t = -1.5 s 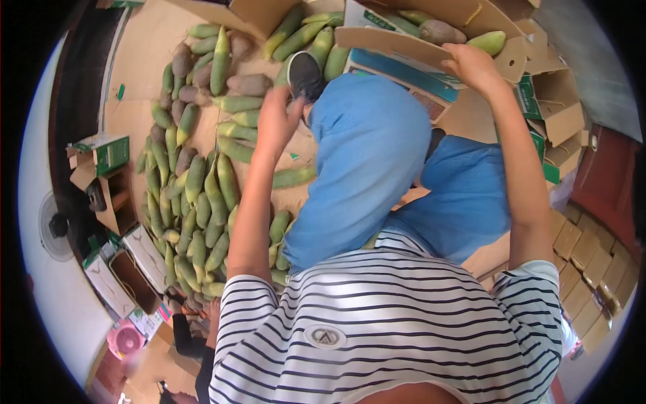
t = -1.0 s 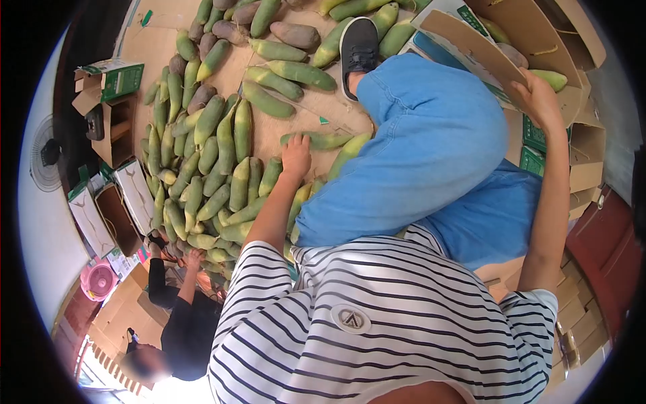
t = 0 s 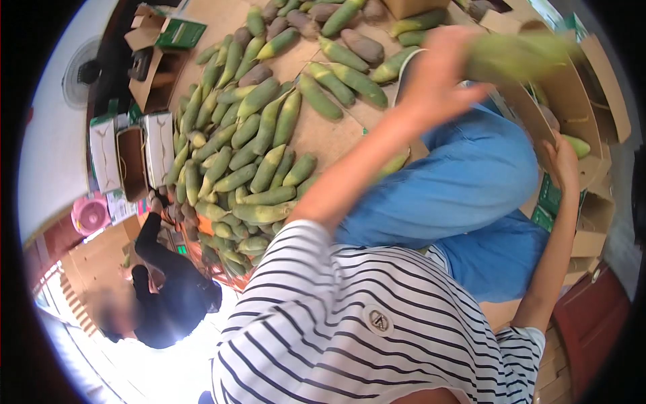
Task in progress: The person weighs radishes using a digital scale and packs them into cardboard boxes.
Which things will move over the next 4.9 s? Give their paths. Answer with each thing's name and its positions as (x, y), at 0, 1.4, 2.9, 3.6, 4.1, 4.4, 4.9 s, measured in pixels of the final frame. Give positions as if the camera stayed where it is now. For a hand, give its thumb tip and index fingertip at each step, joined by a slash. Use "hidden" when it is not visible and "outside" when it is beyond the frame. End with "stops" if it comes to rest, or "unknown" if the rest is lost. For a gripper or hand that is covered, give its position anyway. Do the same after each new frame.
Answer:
green and white cardboard box with yellow handles: (550, 111) (531, 100) (560, 117) (558, 121) (563, 139) (580, 168) (557, 113)
green radish: (515, 57) hidden (538, 111) stops
green radish: (268, 169) (272, 162) (549, 73) (535, 84) stops
left hand: (488, 88)/(484, 37) (281, 182)/(281, 171) (568, 103)/(592, 88) (430, 127)/(425, 119) (607, 195)/(626, 173) (625, 177)/(636, 163) (533, 118)/(538, 115)
right hand: (546, 142)/(549, 129) (546, 143)/(549, 129) (546, 147)/(549, 144) (545, 141)/(552, 137) (580, 141)/(586, 133) (584, 143)/(587, 142) (599, 282)/(601, 271)

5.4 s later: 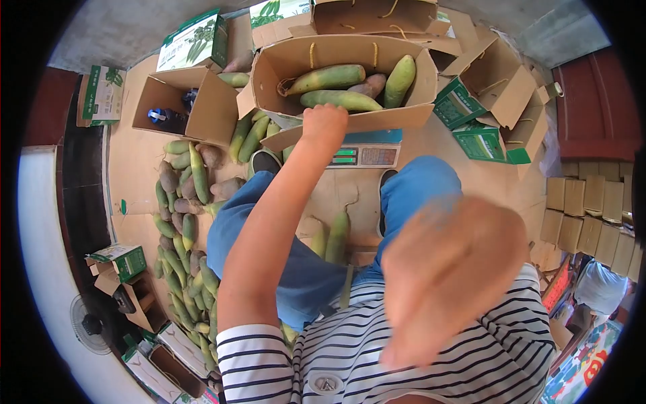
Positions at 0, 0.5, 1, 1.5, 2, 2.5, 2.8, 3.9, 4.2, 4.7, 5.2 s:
green and white cardboard box with yellow handles: (343, 86) (340, 82) (359, 105) (495, 218) (503, 254) (476, 282) stops
green and white cardboard box with yellow handles: (505, 136) (505, 136) (505, 136) (505, 136) (505, 136) (505, 136) (509, 134) (479, 166) (468, 139) (358, 94) (292, 136)
left hand: (334, 124)/(335, 120) (335, 129)/(336, 119) (353, 134)/(359, 132) (472, 237)/(473, 235) (454, 182)/(453, 174) (441, 174)/(436, 168) (430, 172)/(422, 166) (419, 174)/(416, 166) (438, 191)/(451, 177) (432, 194)/(439, 183) (426, 184)/(421, 172)
right hand: (424, 354)/(392, 350) (364, 43)/(367, 29) (389, 72)/(391, 67) (513, 223)/(515, 220) (497, 285)/(495, 290) (527, 189)/(533, 183) (511, 159)/(514, 154) (478, 193)/(481, 185) (465, 166)/(470, 158) (365, 111)/(367, 97) (373, 70)/(366, 46)

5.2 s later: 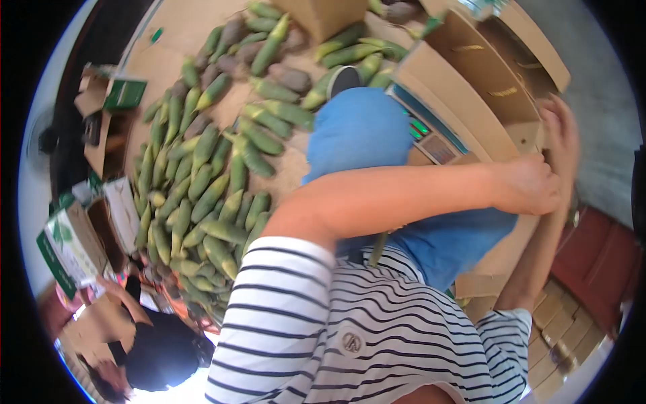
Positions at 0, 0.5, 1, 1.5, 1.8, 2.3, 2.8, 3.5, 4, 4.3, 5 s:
green and white cardboard box with yellow handles: (474, 91) (449, 90) (449, 90) (449, 90) (449, 90) (460, 92) (460, 83) (496, 98) (478, 97) (464, 96) (460, 96)
green radish: (252, 156) (252, 156) (252, 156) (252, 156) (252, 156) (250, 153) (254, 155) (530, 72) hidden hidden hidden
left hand: (539, 203)/(543, 194) (520, 181)/(526, 172) (526, 183)/(531, 175) (536, 175)/(541, 165) (534, 145)/(541, 125) (256, 160)/(243, 159) (264, 155)/(255, 162) (504, 79)/(509, 43) (436, 91)/(444, 79) (278, 190)/(269, 177) (258, 203)/(245, 195)
right hand: (550, 113)/(554, 96) outside outside outside (613, 155)/(619, 131) (490, 135)/(492, 117) (490, 129)/(491, 116) (491, 133)/(492, 120) (488, 132)/(488, 118) stops

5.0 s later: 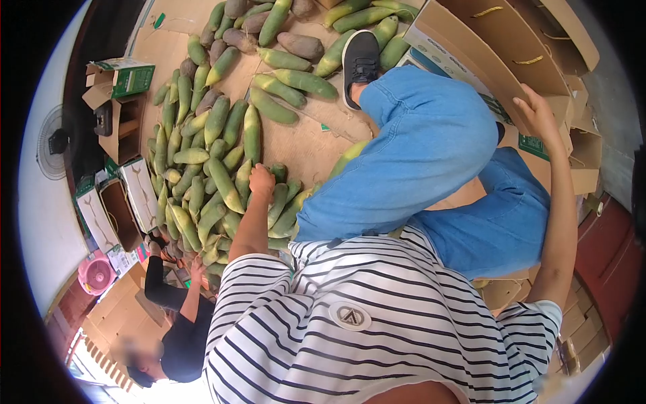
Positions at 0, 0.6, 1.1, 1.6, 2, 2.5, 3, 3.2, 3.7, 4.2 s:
green and white cardboard box with yellow handles: (485, 61) (499, 57) (500, 60) (496, 62) (495, 61) (503, 54) (500, 57) (501, 60) (494, 58) (493, 53)
green radish: (271, 177) (322, 31) (479, 34) hidden hidden hidden hidden hidden hidden hidden
green radish: hidden hidden (291, 195) (291, 195) (280, 199) (384, 20) hidden hidden hidden hidden
left hand: (272, 174)/(259, 167) (309, 34)/(293, 15) (316, 146)/(304, 120) (280, 218)/(263, 207) (279, 216)/(266, 205) (394, 62)/(371, 21) (516, 180)/(522, 151) (508, 171)/(511, 151) (391, 73)/(385, 64) (272, 146)/(273, 134)

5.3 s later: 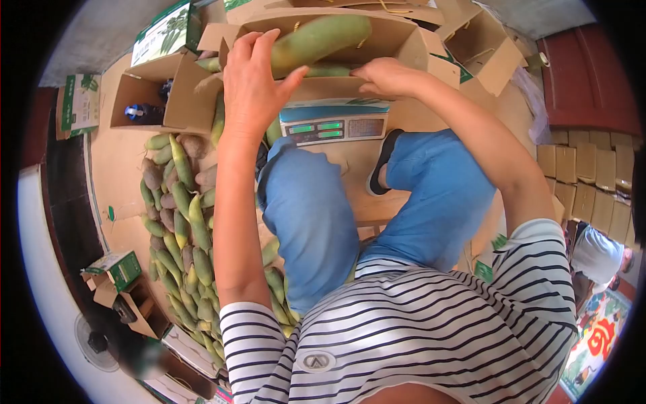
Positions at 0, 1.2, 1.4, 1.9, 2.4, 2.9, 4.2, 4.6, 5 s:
green and white cardboard box with yellow handles: (495, 252) (498, 163) (515, 133) (483, 113) stops
green and white cardboard box with yellow handles: (328, 59) (333, 75) (333, 75) (333, 75) (333, 75) (322, 73) (334, 76) (335, 74) (331, 78)
green radish: (318, 40) (390, 65) (390, 65) hidden hidden hidden hidden hidden hidden
green radish: hidden hidden hidden hidden hidden hidden hidden (238, 308) (219, 220)
left hand: (298, 67)/(276, 34) (349, 172)/(335, 150) (351, 170)/(339, 147) (347, 168)/(332, 146) (259, 208)/(249, 203) (267, 251)/(262, 241) (240, 298)/(226, 308) (251, 305)/(238, 312) (227, 226)/(209, 225)
right hand: (364, 92)/(356, 79) (486, 180)/(490, 182) (505, 132)/(508, 134) (492, 104)/(497, 98) (342, 86)/(326, 54) (347, 81)/(345, 63) (347, 85)/(338, 73) (349, 80)/(342, 64) (350, 84)/(340, 70)

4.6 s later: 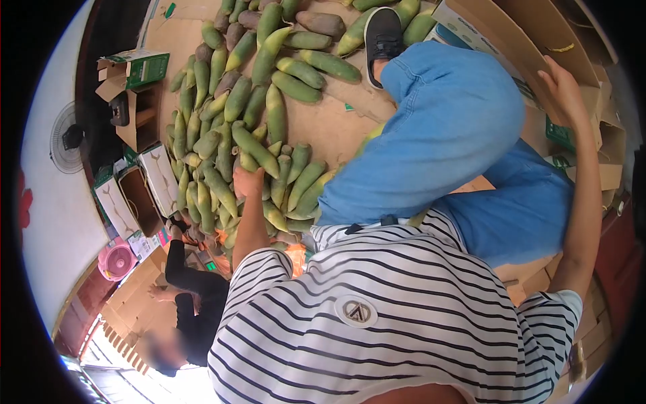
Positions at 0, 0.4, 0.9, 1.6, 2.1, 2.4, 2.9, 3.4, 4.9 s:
green and white cardboard box with yellow handles: (525, 50) (521, 49) (525, 42) (527, 38) (534, 39) (538, 42) (532, 39) (530, 42) (518, 40)
green radish: (248, 164) (321, 60) (524, 21) (512, 16) (512, 16) (512, 16) (512, 16) (512, 16) hidden
green radish: hidden (299, 113) (299, 113) (297, 109) outside hidden (587, 70) (587, 70) hidden
left hand: (262, 168)/(243, 167) (337, 70)/(314, 55) (433, 17)/outside (299, 102)/(296, 109) (415, 7)/outside (565, 44)/(574, 20) (300, 175)/(293, 163) (293, 170)/(287, 155) (522, 136)/(528, 105)
right hand: (542, 71)/(544, 54) (542, 73)/(542, 57) (541, 74)/(541, 58) (540, 74)/(543, 59) (541, 75)/(546, 69) (545, 77)/(548, 75) (544, 78)/(547, 72) (542, 74)/(548, 69) (542, 70)/(550, 67)

